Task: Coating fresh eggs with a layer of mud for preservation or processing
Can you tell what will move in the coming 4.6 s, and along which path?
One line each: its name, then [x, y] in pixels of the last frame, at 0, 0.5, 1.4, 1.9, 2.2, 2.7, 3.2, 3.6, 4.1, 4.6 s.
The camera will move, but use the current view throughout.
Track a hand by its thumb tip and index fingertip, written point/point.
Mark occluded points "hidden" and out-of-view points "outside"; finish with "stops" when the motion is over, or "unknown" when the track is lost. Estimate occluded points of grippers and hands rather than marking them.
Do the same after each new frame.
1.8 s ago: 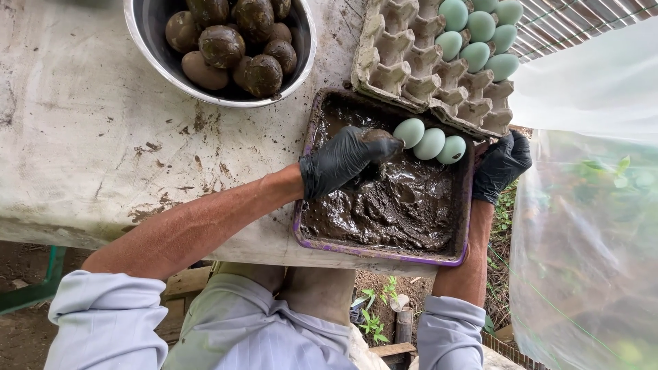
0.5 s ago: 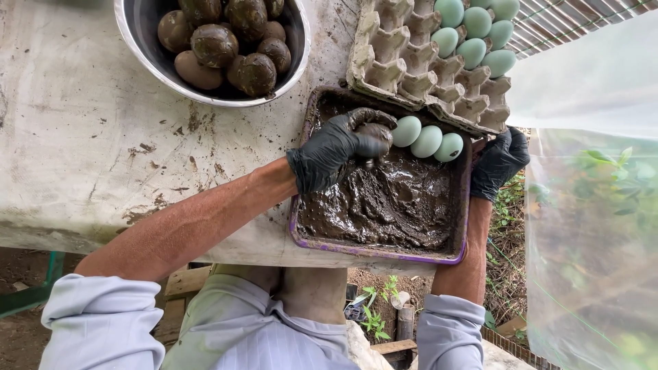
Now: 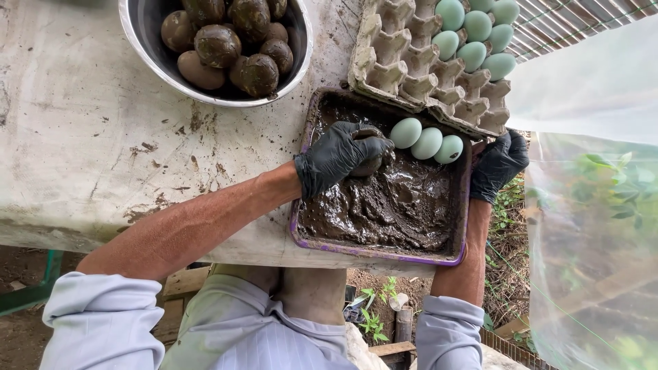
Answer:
mud-coated egg: [366, 152] [377, 147] [372, 140] hidden hidden hidden [294, 25] stops
pale blue-green egg: [406, 133] [406, 133] [406, 133] [406, 133] [406, 133] [406, 133] [408, 131] [376, 133] [366, 181] [350, 217]
left hand: [386, 142]/[385, 148] [402, 172]/[399, 125] [384, 135]/[394, 113] [237, 81]/[233, 79] [233, 96]/[235, 91] [258, 56]/[261, 46] [394, 146]/[429, 135] [361, 127]/[386, 126] [383, 188]/[380, 182] [359, 211]/[346, 217]

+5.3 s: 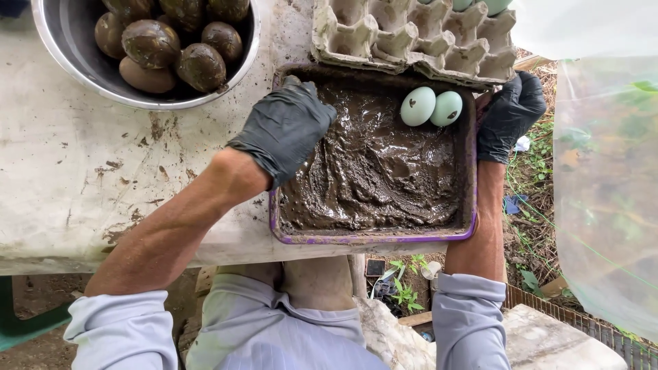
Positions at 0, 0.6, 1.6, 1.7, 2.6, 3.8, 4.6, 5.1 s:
pale blue-green egg: [314, 115] [365, 195] [372, 193] [366, 169] [363, 127] [359, 117] [368, 128] [366, 146]
left hand: [301, 135]/[316, 137] [388, 205]/[377, 202] [372, 197]/[395, 194] [371, 167]/[384, 158] [377, 142]/[386, 125] [379, 142]/[365, 83] [382, 141]/[389, 109] [377, 168]/[390, 143]

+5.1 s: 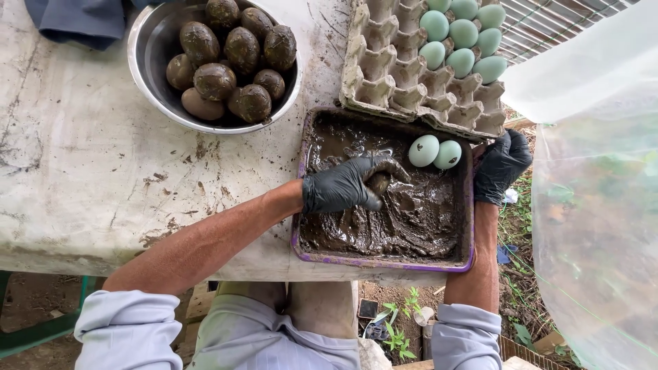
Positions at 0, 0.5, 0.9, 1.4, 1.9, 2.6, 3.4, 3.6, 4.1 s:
pale blue-green egg: [376, 183] [372, 174] [365, 168] [374, 213] [370, 180] [383, 189] [377, 192] [386, 186] [386, 181]
left hand: [388, 201]/[399, 181] [395, 173]/[388, 177] [376, 189]/[377, 172] [379, 236]/[395, 225] [383, 187]/[395, 180] [391, 170]/[400, 160] [394, 182]/[404, 163] [399, 207]/[403, 184] [391, 165]/[399, 172]

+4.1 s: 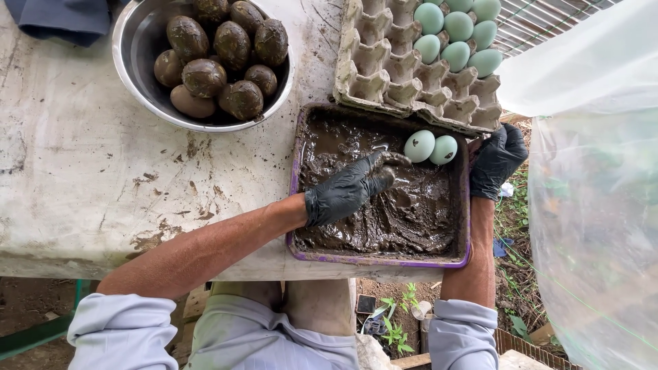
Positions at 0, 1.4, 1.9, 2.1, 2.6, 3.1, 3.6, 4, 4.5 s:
pale blue-green egg: [381, 177] [397, 188] [375, 179] [377, 166] [372, 177] [381, 164] [384, 168] [371, 162] [364, 170]
left hand: [387, 161]/[395, 168] [402, 195]/[416, 168] [386, 155]/[389, 150] [398, 185]/[379, 141] [386, 152]/[393, 156] [404, 176]/[399, 146] [383, 141]/[395, 144] [379, 151]/[384, 150] [366, 144]/[387, 136]

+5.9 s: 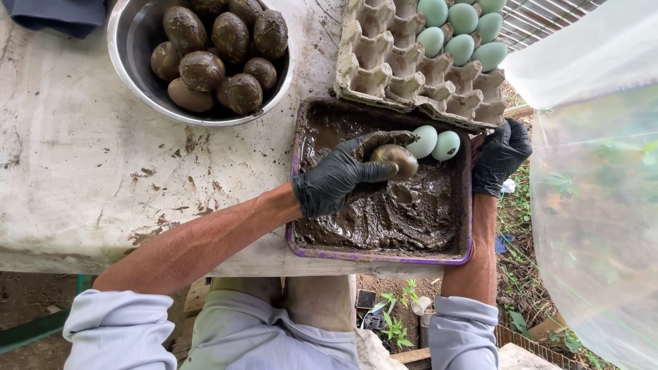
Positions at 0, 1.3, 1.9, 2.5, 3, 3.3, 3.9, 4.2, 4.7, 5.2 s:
pale blue-green egg: [395, 162] [384, 166] [377, 162] [375, 165] [376, 166] [373, 173] [377, 178] [378, 160] [370, 164] [386, 156]
left hand: [399, 164]/[406, 146] [404, 166]/[397, 177] [388, 155]/[395, 148] [400, 167]/[400, 151] [393, 172]/[393, 163] [394, 174]/[397, 156] [392, 156]/[392, 166] [407, 159]/[389, 142] [381, 128]/[384, 151] [398, 151]/[401, 143]

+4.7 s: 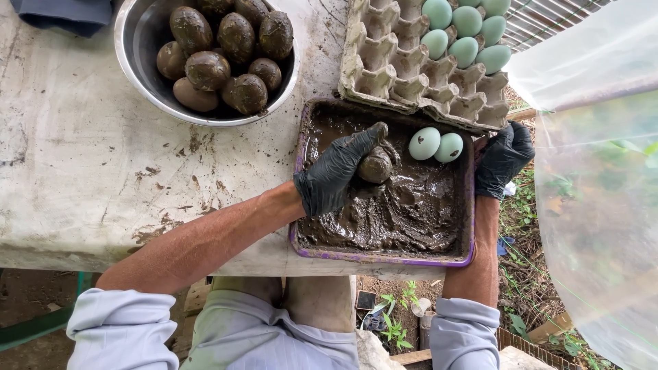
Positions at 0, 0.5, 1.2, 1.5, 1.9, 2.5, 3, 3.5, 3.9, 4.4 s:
pale blue-green egg: [374, 165] [390, 157] [373, 162] [381, 162] [384, 167] [378, 168] [370, 173] [382, 169] [373, 171] [376, 160]
left hand: [385, 130]/[388, 152] [402, 152]/[405, 145] [381, 135]/[385, 142] [404, 170]/[404, 147] [412, 188]/[409, 153] [394, 159]/[395, 150] [395, 162]/[390, 146] [401, 187]/[398, 144] [394, 165]/[392, 164] [399, 178]/[375, 130]

